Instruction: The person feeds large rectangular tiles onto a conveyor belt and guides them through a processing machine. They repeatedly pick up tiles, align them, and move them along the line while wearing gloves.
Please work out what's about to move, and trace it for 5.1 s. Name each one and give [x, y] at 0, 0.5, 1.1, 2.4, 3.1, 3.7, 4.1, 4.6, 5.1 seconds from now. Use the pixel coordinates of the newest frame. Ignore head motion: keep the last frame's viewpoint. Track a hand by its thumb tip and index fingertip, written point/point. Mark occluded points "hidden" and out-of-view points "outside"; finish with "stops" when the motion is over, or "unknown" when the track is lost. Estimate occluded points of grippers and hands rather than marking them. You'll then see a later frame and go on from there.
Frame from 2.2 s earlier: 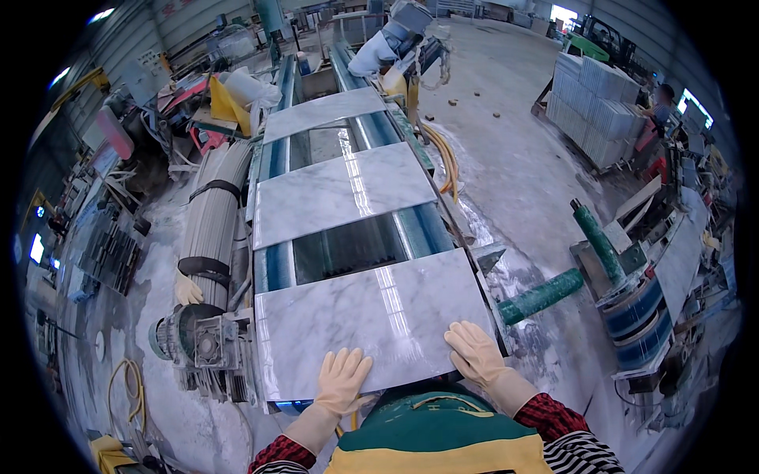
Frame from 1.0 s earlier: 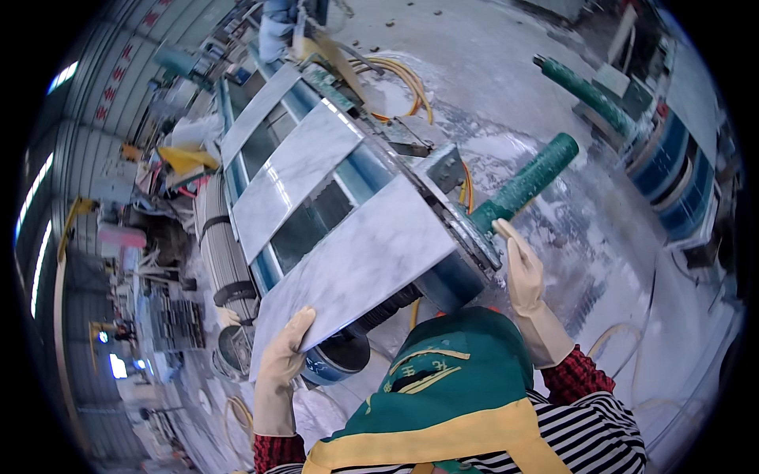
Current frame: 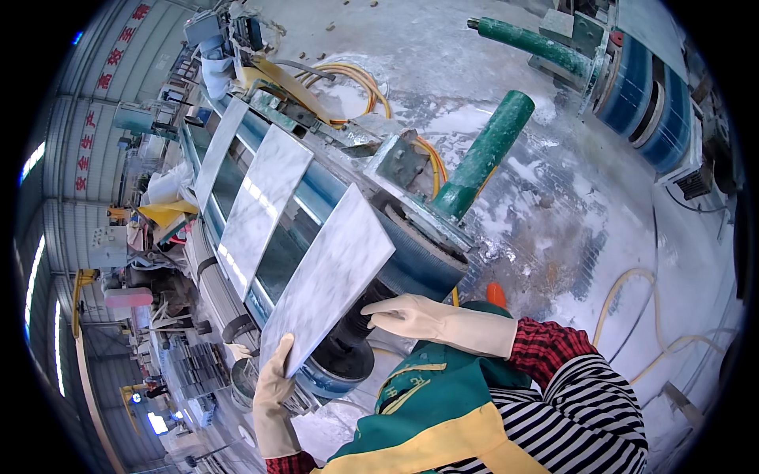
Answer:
white marble tile: [330, 278] [332, 276] [335, 290] [339, 303] [348, 293] [341, 267] [362, 277] [363, 291] [336, 322]
left hand: [294, 364]/[292, 340] [290, 349]/[295, 338] [293, 354]/[297, 346] [318, 374]/[316, 351] [326, 418]/[313, 410] [341, 396]/[332, 387] [357, 395]/[352, 374] [296, 404]/[287, 390] [287, 336]/[280, 323]
right hand: [379, 318]/[368, 312] [392, 200]/[382, 190] [347, 213]/[327, 207] [417, 332]/[408, 307] [397, 274]/[398, 267] [373, 250]/[376, 252] [408, 264]/[409, 260] [411, 277]/[414, 276] [406, 274]/[410, 279]

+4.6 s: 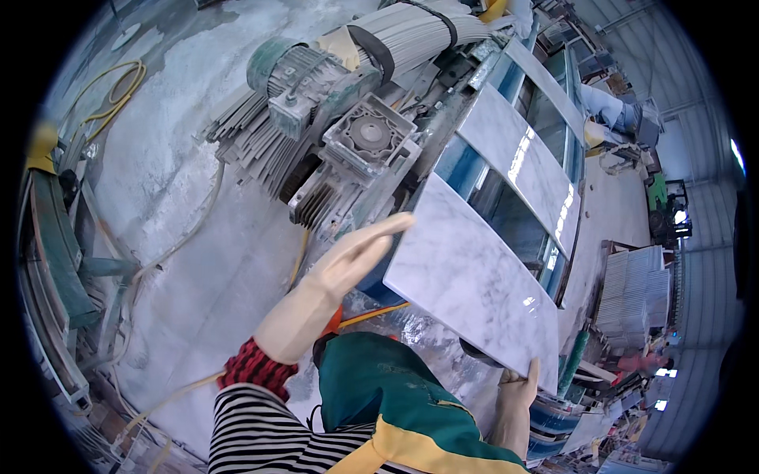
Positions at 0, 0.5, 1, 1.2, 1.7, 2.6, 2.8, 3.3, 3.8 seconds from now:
white marble tile: [474, 282] [480, 282] [492, 279] [494, 283] [493, 281] [434, 289] [431, 294] [506, 310] [523, 404]
left hand: [386, 246]/[405, 223] [438, 191]/[453, 181] [381, 301]/[411, 280] [379, 338]/[408, 317] [466, 367]/[474, 339] [409, 330]/[398, 328] [398, 332]/[385, 339] [447, 324]/[438, 303] [519, 399]/[526, 376]
right hand: [537, 360]/[527, 354] [544, 360]/[534, 359] [543, 361]/[532, 363] [548, 360]/[541, 364] [550, 363]/[542, 360] [499, 266]/[514, 253] [488, 264]/[505, 264] [548, 355]/[542, 357] [511, 432]/[497, 433]

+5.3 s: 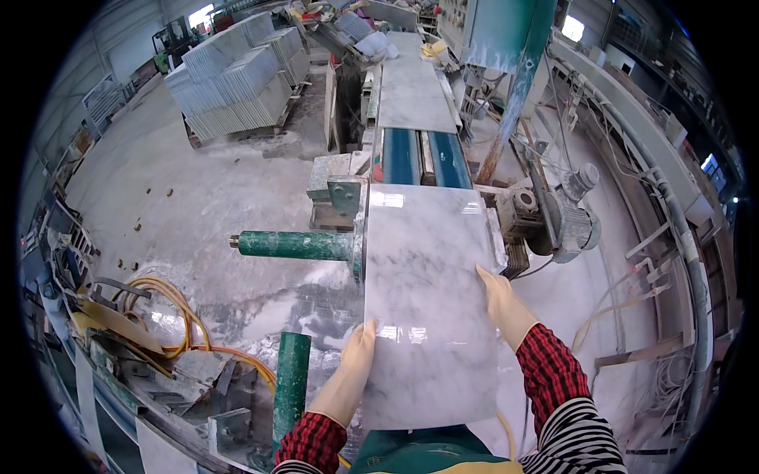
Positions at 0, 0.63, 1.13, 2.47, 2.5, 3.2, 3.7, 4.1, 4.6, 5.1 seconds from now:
white marble tile: [428, 302] [429, 278] [433, 231] [424, 194] [423, 194] [411, 200] [412, 200] [409, 203] [413, 189] [393, 179]
left hand: [371, 322]/[371, 328] [362, 307]/[364, 315] [357, 274]/[337, 273] [368, 262]/[371, 280] [368, 261]/[373, 277] [260, 372]/[254, 365] [263, 387]/[264, 386] [265, 387]/[269, 389] [268, 387]/[273, 388] [271, 386]/[277, 388]
right hand: [490, 294]/[478, 269] [485, 364]/[479, 354] [485, 317]/[482, 306] [472, 260]/[455, 285] [472, 258]/[456, 284] [383, 263]/[391, 269] [401, 218]/[398, 216] [468, 214]/[465, 207] [490, 217]/[490, 209] [458, 236]/[457, 225]

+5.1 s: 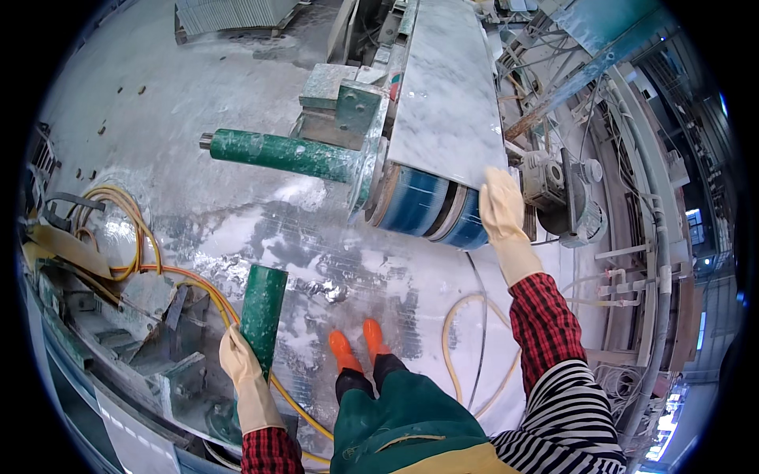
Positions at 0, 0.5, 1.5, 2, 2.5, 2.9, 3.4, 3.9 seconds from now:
left hand: [232, 326]/[237, 327] [226, 328]/[226, 328] [237, 418]/[231, 402] outside outside outside outside outside
right hand: [487, 187]/[489, 176] [480, 170]/[479, 167] [475, 276]/[478, 261] [412, 335]/[412, 326] [231, 458]/[226, 458] outside outside outside

